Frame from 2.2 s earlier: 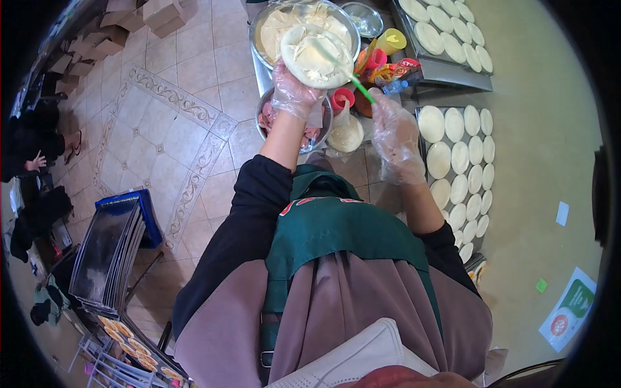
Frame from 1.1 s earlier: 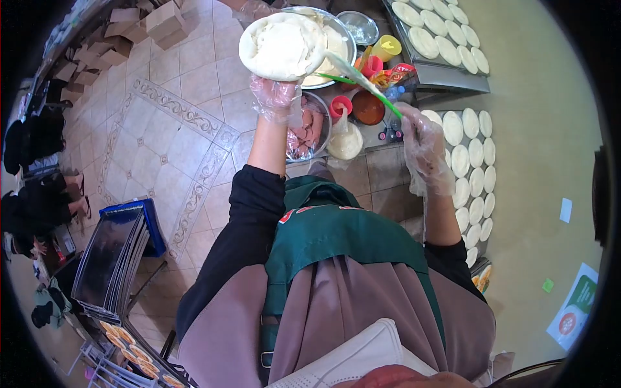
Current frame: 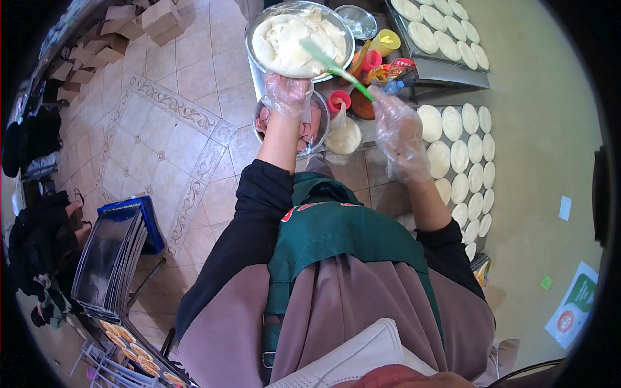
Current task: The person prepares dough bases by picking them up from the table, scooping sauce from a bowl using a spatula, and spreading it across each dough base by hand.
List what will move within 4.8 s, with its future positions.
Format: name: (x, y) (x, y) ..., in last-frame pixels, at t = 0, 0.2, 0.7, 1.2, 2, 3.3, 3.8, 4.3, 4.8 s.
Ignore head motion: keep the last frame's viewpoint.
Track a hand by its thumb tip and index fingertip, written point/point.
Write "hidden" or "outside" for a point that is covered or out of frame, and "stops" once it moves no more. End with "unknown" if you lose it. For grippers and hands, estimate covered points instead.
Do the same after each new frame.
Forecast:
green-handled spatula: (337, 69) (322, 77) (350, 74) (357, 54) (364, 67) (368, 55) (363, 49) (349, 71) (349, 103)
round dough base: (291, 46) (292, 45) (278, 34) (286, 40) (320, 15) (330, 39) (332, 48) (343, 61) (326, 60)
left hand: (281, 61)/(286, 38) (296, 62)/(285, 38) (257, 43)/(264, 26) (274, 48)/(270, 30) (297, 25)/(303, 5) (290, 39)/(313, 21) (298, 41)/(324, 26) (309, 46)/(343, 37) (289, 49)/(319, 38)
right hand: (379, 105)/(374, 91) (371, 110)/(364, 96) (384, 117)/(379, 106) (387, 100)/(380, 90) (367, 109)/(364, 96) (402, 101)/(399, 89) (397, 96)/(393, 80) (396, 107)/(390, 91) (404, 123)/(396, 110)

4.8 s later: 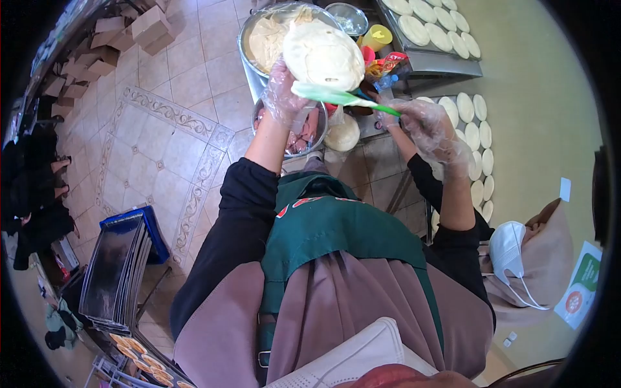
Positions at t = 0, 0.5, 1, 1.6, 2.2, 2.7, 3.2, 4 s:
green-handled spatula: (349, 99) (350, 51) (332, 102) (394, 119) (317, 66) (301, 64) (312, 57) (338, 45)
round dough base: (323, 58) (283, 56) (339, 97) (283, 94) (202, 104) (230, 107) (254, 93) (309, 66)
left hand: (286, 49)/(315, 37) (243, 66)/(266, 40) (308, 80)/(331, 71) (290, 118)/(276, 85) (212, 117)/(188, 102) (250, 116)/(219, 109) (256, 100)/(240, 90) (292, 65)/(298, 51)
right hand: (404, 115)/(395, 103) (382, 97)/(376, 86) (369, 138)/(364, 125) (415, 157)/(413, 149) (347, 74)/(346, 70) (322, 67)/(322, 67) (340, 52)/(339, 52) (386, 51)/(372, 40)

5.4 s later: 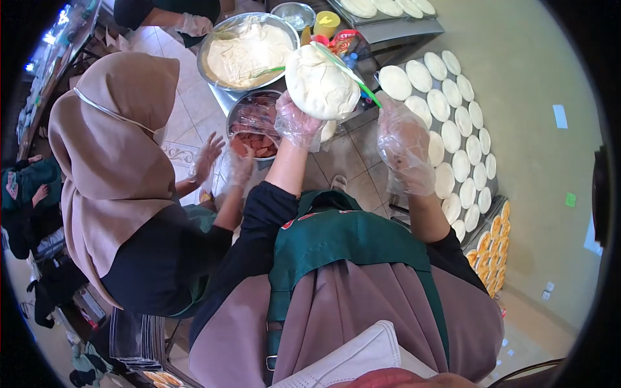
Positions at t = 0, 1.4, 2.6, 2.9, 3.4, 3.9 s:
green-handled spatula: (349, 74) (425, 119) (449, 154) (468, 148) (468, 143) (474, 139)
round dough base: (322, 82) (385, 114) (423, 109) (434, 110) (433, 99) (430, 92)
left hand: (286, 83)/(307, 65) (350, 101)/(379, 89) (419, 112)/(411, 86) (441, 128)/(424, 95) (430, 104)/(419, 78) (420, 91)/(424, 75)
right hand: (385, 114)/(379, 101) (452, 158)/(448, 145) (471, 182)/(470, 170) (481, 180)/(481, 170) stops

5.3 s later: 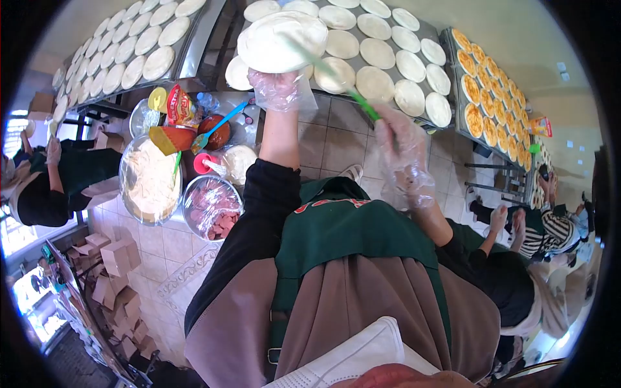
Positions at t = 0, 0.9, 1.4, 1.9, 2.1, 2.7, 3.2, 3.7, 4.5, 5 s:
green-handled spatula: (332, 75) (479, 103) (490, 95) (493, 89) (492, 87) (491, 83) (491, 87) (493, 87) (470, 69) (409, 24)
round dough base: (282, 42) (394, 42) (421, 41) (429, 36) (429, 37) (430, 33) stops
left hand: (246, 50)/(264, 28) (420, 46)/(415, 32) (445, 42)/(438, 31) (444, 29)/(439, 24) (436, 23)/(437, 23) (436, 21)/(439, 21) (446, 21)/(450, 22) (447, 30)/(450, 31) outside outside
right hand: (381, 121)/(378, 103) (490, 137)/(487, 130) (496, 120)/(491, 115) (497, 101)/(493, 100) (497, 97)/(493, 97) (497, 93)/(492, 93) (496, 98)/(492, 97) (499, 98)/(495, 97) (480, 92)/(474, 87) (418, 36)/(412, 38)

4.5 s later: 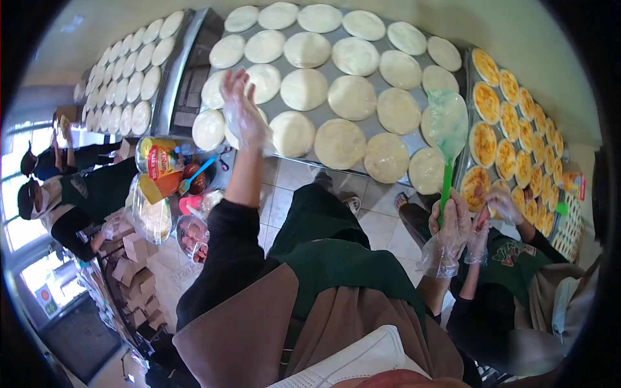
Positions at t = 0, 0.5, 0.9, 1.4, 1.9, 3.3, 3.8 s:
green-handled spatula: (449, 155) (349, 83) (323, 73) (302, 72) (172, 173) (161, 232) (154, 231)
round dough base: (242, 18) (242, 18) (247, 21) (205, 24) (210, 230) (182, 298) (168, 281)
left hand: (237, 82)/(231, 68) (219, 20)/(212, 22) (243, 22)/(235, 21) (189, 26)/(193, 23) (203, 246)/(207, 228) (182, 313)/(182, 303) (169, 297)/(167, 285)
right hand: (448, 200)/(445, 186) (347, 114)/(344, 111) (312, 92)/(317, 96) (298, 98)/(299, 99) (192, 189)/(191, 183) (159, 226)/(161, 222) (147, 222)/(150, 216)

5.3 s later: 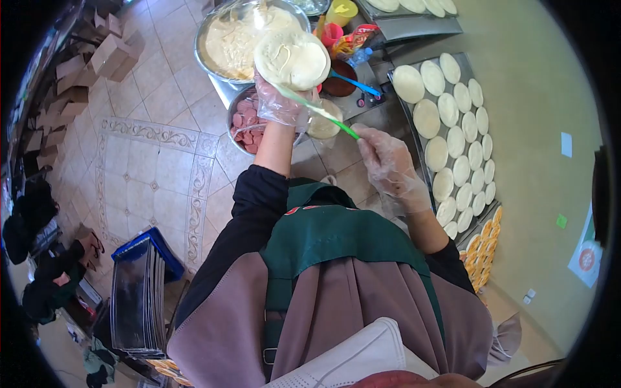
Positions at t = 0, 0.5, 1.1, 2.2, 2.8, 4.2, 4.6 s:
green-handled spatula: (317, 110) (402, 125) (454, 135) (435, 155) (447, 148) (458, 156) (452, 172)
round dough base: (292, 60) (384, 97) (415, 110) (415, 102) (432, 112) (444, 135) (440, 143)
left hand: (256, 61)/(278, 40) (351, 79)/(381, 68) (387, 89)/(417, 86) (386, 88)/(412, 81) (423, 108)/(428, 88) (423, 112)/(450, 113) (425, 119)/(448, 123)
right hand: (365, 140)/(359, 128) (421, 165)/(423, 153) (467, 173)/(469, 164) (447, 193)/(449, 184) (452, 193)/(451, 183) (460, 192)/(462, 183) (456, 208)/(458, 199)

